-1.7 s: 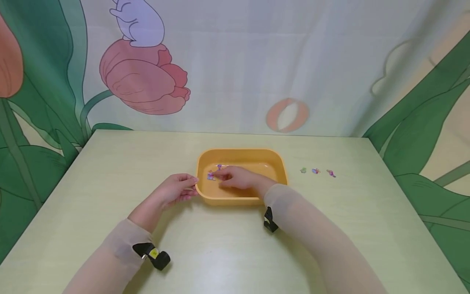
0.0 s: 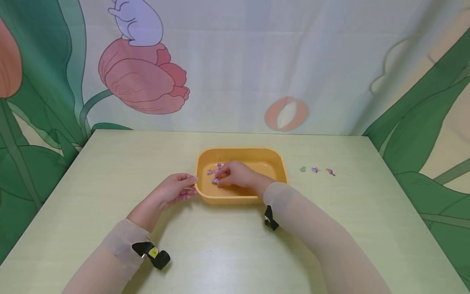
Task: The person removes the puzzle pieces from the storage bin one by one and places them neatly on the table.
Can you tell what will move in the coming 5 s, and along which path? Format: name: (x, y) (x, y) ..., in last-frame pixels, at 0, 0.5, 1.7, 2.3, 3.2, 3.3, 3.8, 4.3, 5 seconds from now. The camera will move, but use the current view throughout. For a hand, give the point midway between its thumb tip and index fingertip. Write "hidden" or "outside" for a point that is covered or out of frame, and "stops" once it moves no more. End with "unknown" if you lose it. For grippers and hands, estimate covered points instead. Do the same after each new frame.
small blue and pink puzzle piece: (214, 181) (228, 175) (264, 168) (274, 168) (292, 168) (295, 168) (307, 168) (325, 166) (340, 169)
right hand: (218, 179) (230, 174) (264, 168) (272, 168) (289, 167) (292, 167) (304, 166) (319, 165) (334, 166)

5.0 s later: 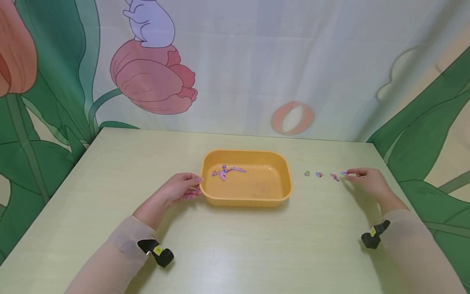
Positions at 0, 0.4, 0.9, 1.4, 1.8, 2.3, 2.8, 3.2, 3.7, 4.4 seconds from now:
right hand: (338, 171) (340, 173) (342, 175) (337, 163) (315, 156) (289, 153) (262, 157) (247, 159) (231, 163) (225, 177)

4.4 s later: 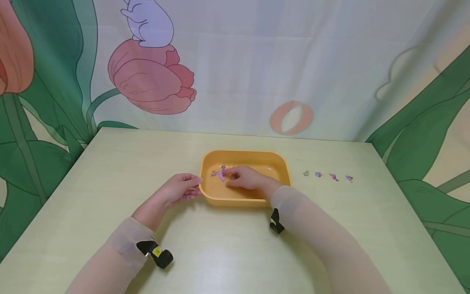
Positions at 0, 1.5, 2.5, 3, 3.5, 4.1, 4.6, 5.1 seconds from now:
wide lilac puzzle piece: (222, 176) (221, 181) (233, 170) (255, 169) (270, 168) (290, 167) (298, 173) (304, 181)
right hand: (225, 177) (223, 180) (233, 169) (255, 169) (268, 168) (286, 167) (294, 171) (299, 178)

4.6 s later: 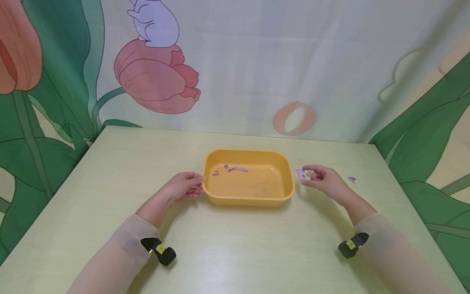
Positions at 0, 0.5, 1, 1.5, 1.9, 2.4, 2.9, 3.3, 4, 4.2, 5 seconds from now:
wide lilac puzzle piece: (301, 174) (307, 182) (309, 188) (310, 189) stops
right hand: (297, 172) (302, 179) (304, 183) (304, 184) (304, 181) (289, 170) (269, 165) (251, 164) (225, 165) (219, 167) (217, 178)

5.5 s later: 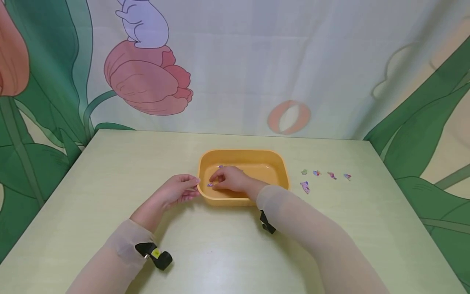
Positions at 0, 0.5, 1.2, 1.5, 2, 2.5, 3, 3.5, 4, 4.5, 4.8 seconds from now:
tiny pink and purple puzzle piece: (210, 185) (210, 186) (214, 178) (229, 174) (263, 171) (283, 171) (296, 176) (311, 180) (317, 186) (319, 189) (319, 189)
right hand: (213, 182) (211, 183) (216, 176) (231, 173) (261, 171) (278, 171) (292, 175) (306, 177) (312, 182) stops

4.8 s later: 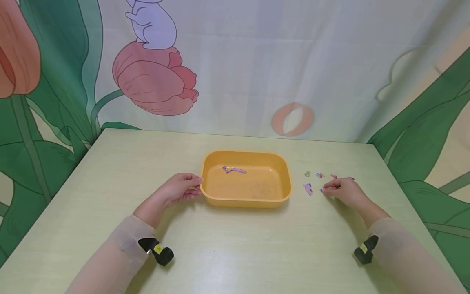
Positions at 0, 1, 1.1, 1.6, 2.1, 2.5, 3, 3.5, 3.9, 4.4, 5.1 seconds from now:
long curved purple puzzle piece: (236, 170) (236, 170) (236, 170) (236, 170) (236, 170) (234, 172) (231, 175) (230, 181) (231, 178) (244, 174) (283, 170)
right hand: (317, 186) (271, 160) (264, 160) (243, 162) (241, 169) (239, 175) (236, 178) (234, 181) (235, 177) (246, 173) (283, 171)

